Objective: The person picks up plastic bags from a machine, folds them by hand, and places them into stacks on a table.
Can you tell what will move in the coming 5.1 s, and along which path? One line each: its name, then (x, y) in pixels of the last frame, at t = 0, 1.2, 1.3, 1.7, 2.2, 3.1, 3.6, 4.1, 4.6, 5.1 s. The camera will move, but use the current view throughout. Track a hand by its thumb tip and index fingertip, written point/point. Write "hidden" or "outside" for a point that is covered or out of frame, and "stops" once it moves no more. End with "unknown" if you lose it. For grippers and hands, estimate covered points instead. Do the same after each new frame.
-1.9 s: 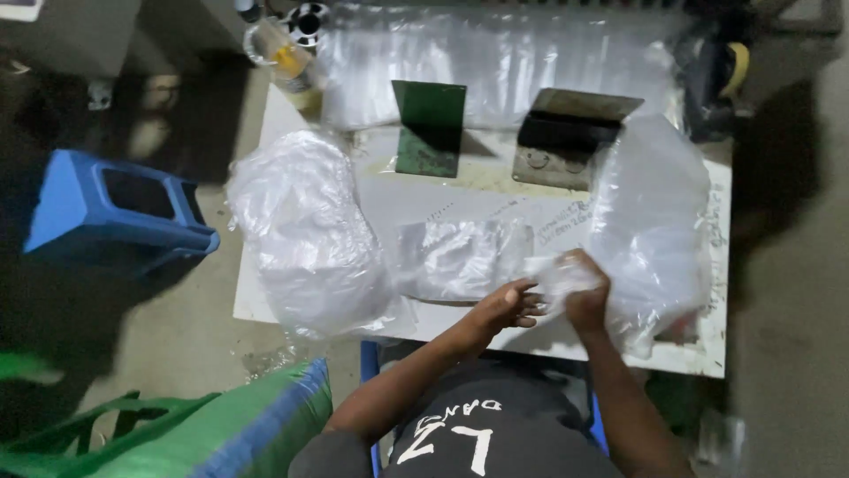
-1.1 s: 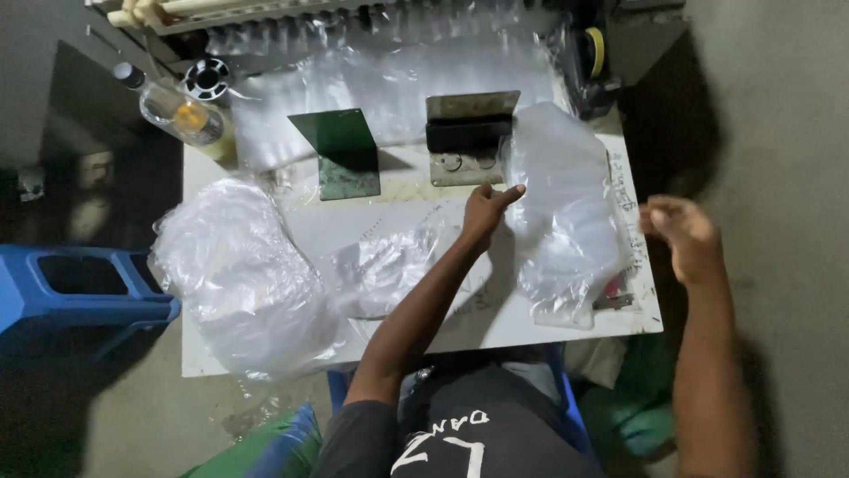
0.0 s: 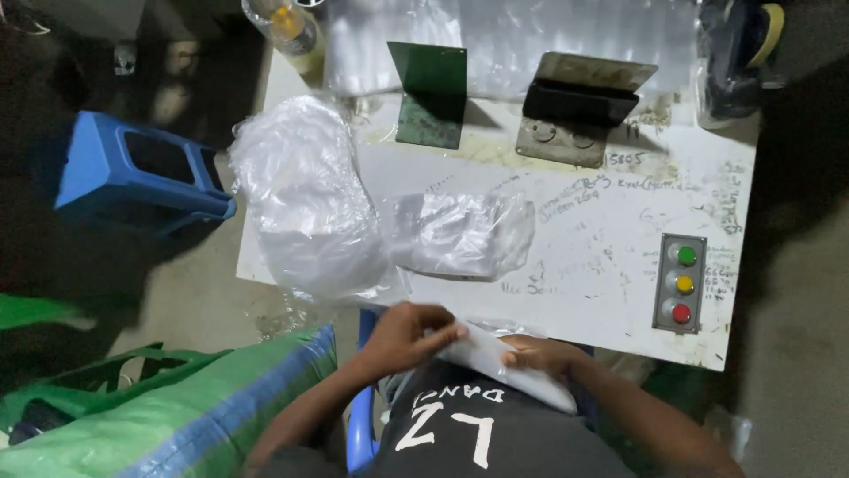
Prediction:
folded bundle of clear plastic bags: (458, 235) (458, 235) (458, 235) (458, 260) (453, 289) (588, 293) (539, 295) (495, 265) hidden hidden
stack of clear plastic bags: (501, 361) (448, 236) (457, 234) (474, 243) (485, 264) (627, 279) (570, 267) (516, 240) (530, 233) (504, 224)
single clear plastic bag: hidden hidden (415, 264) (389, 260) (391, 269) (515, 255) (471, 247) (474, 246) (513, 238) (486, 217)
left hand: (463, 336)/(443, 339) (436, 239)/(426, 201) (437, 237)/(425, 202) (434, 227)/(405, 196) (383, 256)/(371, 241) (451, 230)/(487, 237) (459, 214)/(462, 213) (461, 243)/(460, 245) (499, 258)/(501, 259) (549, 331)/(558, 315)
right hand: (502, 364)/(473, 363) (384, 247)/(376, 217) (409, 239)/(408, 210) (495, 225)/(499, 219) (479, 282)/(477, 261) (651, 327)/(652, 300) (580, 307)/(582, 258) (517, 293)/(514, 262) (532, 255)/(537, 239) (522, 225)/(529, 240)

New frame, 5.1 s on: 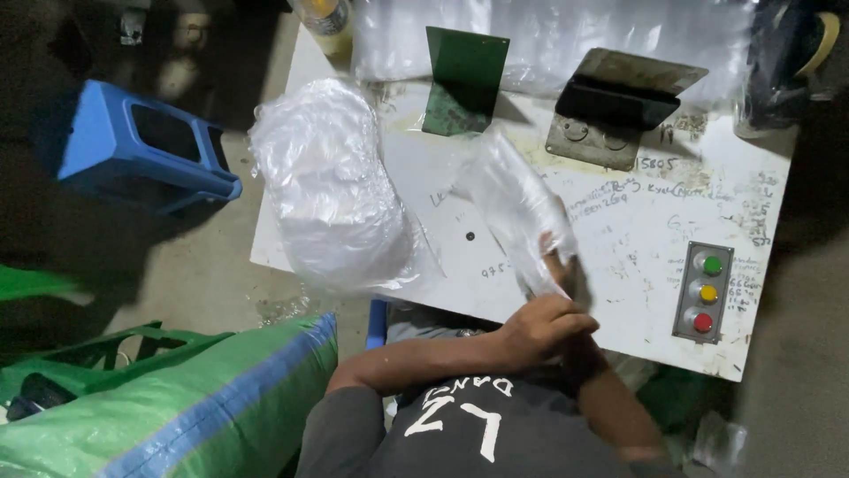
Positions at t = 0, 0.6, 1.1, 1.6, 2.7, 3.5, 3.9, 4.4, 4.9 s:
stack of clear plastic bags: (528, 219) (550, 235) (519, 231) (505, 220) (517, 224) (485, 236) (510, 250) (516, 298) (492, 211)
left hand: (583, 333)/(592, 317) (521, 250)/(519, 217) (545, 262)/(536, 247) (533, 257)/(526, 246) (552, 283)/(556, 286) (480, 237)/(483, 205) (495, 232)/(490, 216) (511, 260)/(502, 251) (479, 217)/(474, 213)
right hand: (550, 222)/(553, 236) (620, 233)/(609, 222) (561, 257)/(562, 245) (544, 259)/(554, 243) (564, 265)/(573, 251) (505, 234)/(502, 197) (511, 261)/(501, 246) (521, 258)/(530, 243) (663, 181)/(659, 179)

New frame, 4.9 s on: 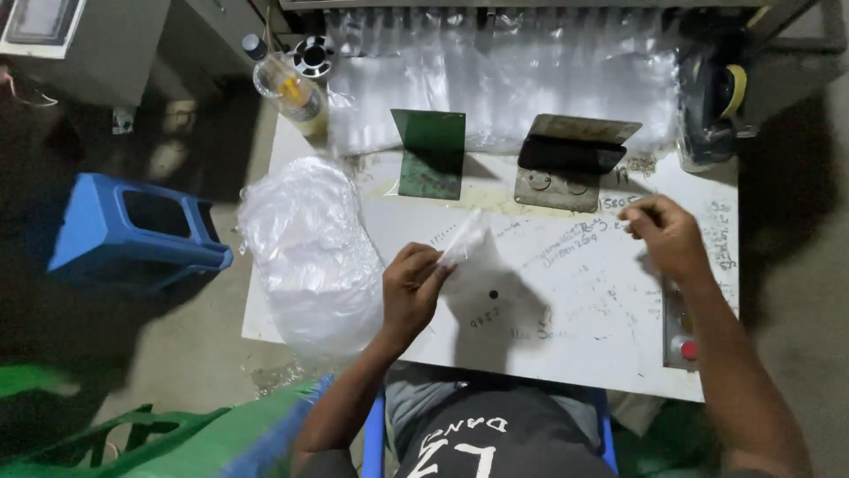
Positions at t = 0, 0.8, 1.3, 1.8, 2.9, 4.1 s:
stack of clear plastic bags: (467, 259) (468, 201) stops
stack of clear plastic bags: (409, 100) (409, 100) (382, 54) (414, 179) (516, 292) (487, 338)
stack of clear plastic bags: (584, 90) (584, 90) (594, 81) (661, 213) (650, 233) (650, 233)
left hand: (456, 265)/(451, 262) (320, 96)/(342, 120) (382, 68)/(360, 86) (420, 217)/(387, 192) (462, 292)/(465, 278) (328, 297)/(320, 303)
right hand: (622, 217)/(618, 215) (646, 87)/(665, 113) (638, 114)/(666, 108) (626, 316)/(622, 252) (525, 356)/(574, 290) (485, 365)/(481, 321)

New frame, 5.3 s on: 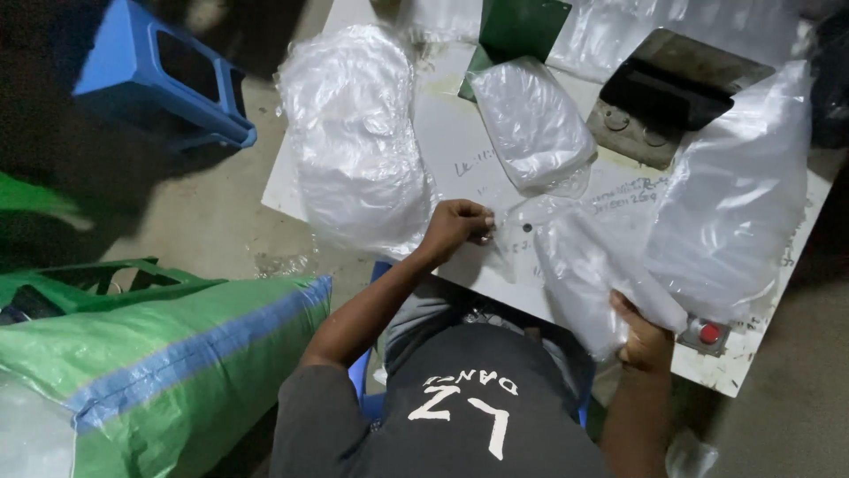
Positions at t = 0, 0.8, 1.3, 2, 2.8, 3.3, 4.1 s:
stack of clear plastic bags: (604, 281) (598, 253) (543, 231) (547, 245) (554, 245) (572, 245) (572, 245)
stack of clear plastic bags: (732, 199) (732, 199) (732, 199) (732, 199) (717, 206) (612, 356) (525, 374)
single clear plastic bag: (531, 239) (571, 236) (547, 232) (565, 253) (561, 251) stops
left hand: (496, 216)/(492, 215) (531, 261)/(542, 257) (590, 358)/(588, 349) (529, 251)/(540, 214) (480, 232)/(482, 213) (589, 325)/(608, 303) (527, 335)/(547, 331)
right hand: (606, 291)/(616, 261) (583, 263)/(597, 246) (562, 259)/(528, 262) (494, 247)/(501, 207) (793, 177)/(774, 182) (636, 361)/(630, 322) (509, 373)/(492, 347)

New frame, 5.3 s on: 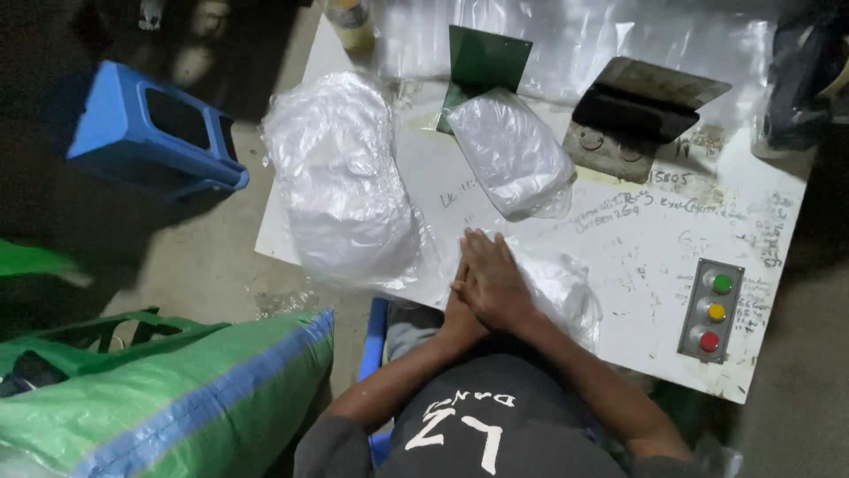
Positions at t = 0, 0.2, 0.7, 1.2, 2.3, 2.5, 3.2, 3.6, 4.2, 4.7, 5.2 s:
stack of clear plastic bags: (524, 285) (519, 287) (522, 289) (523, 299) (612, 321) (626, 304) (598, 295) (580, 273) (580, 289) (593, 282) (553, 299)
single clear plastic bag: hidden hidden hidden (367, 216) (555, 278) (541, 257) (565, 279) (568, 257) hidden hidden hidden
left hand: (509, 297)/(508, 260) (506, 289)/(497, 252) (505, 288)/(460, 241) (357, 232)/(340, 233) (500, 263)/(499, 261) (494, 268)/(495, 267) (545, 288)/(562, 280) (606, 310)/(603, 304) (567, 342)/(572, 312) (538, 287)/(548, 253) (552, 267)/(559, 236)
right hand: (449, 284)/(463, 240) (518, 275)/(560, 242) (533, 293)/(540, 270) (530, 325)/(523, 281) (635, 344)/(644, 312) (641, 320)/(639, 309) (604, 307)/(600, 291) (593, 317)/(600, 282) (619, 277)/(623, 254) (529, 281)/(553, 234) (574, 274)/(583, 250)

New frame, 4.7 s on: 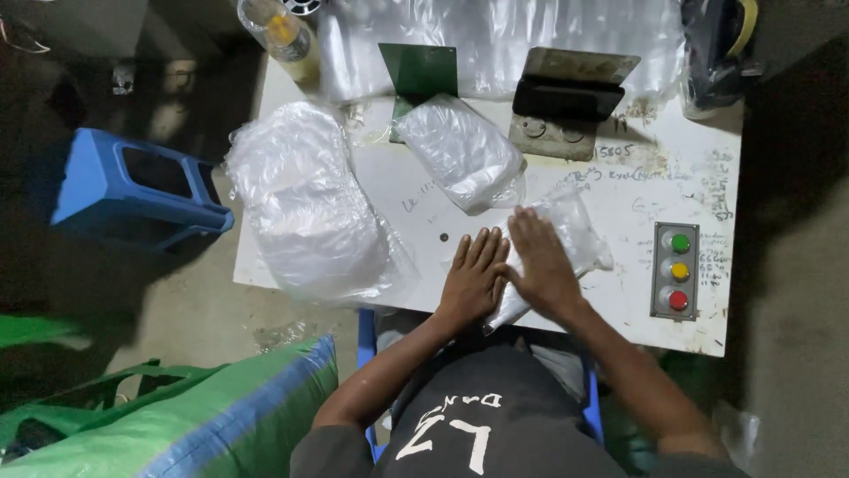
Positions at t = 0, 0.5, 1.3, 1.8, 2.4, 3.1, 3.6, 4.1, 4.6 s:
stack of clear plastic bags: (460, 153) (460, 153) (460, 153) (460, 153) (460, 153) (460, 153) (472, 183) (489, 296) (487, 300)
stack of clear plastic bags: (547, 259) (518, 283) (507, 310) (463, 250) (480, 250) (606, 305) hidden hidden hidden
left hand: (504, 274)/(508, 240) (518, 254)/(519, 223) (505, 281)/(498, 275) (473, 282)/(468, 265) (516, 273)/(517, 273) (508, 256)/(506, 243) (482, 207)/(483, 201) (460, 239)/(466, 226) (484, 256)/(482, 248)
right hand: (492, 269)/(508, 220) (538, 257)/(543, 233) (541, 274)/(546, 279) (749, 57)/(744, 72) (570, 211)/(576, 224) (620, 327)/(633, 311) (688, 372)/(707, 371) (509, 286)/(529, 245) (500, 264)/(505, 258)

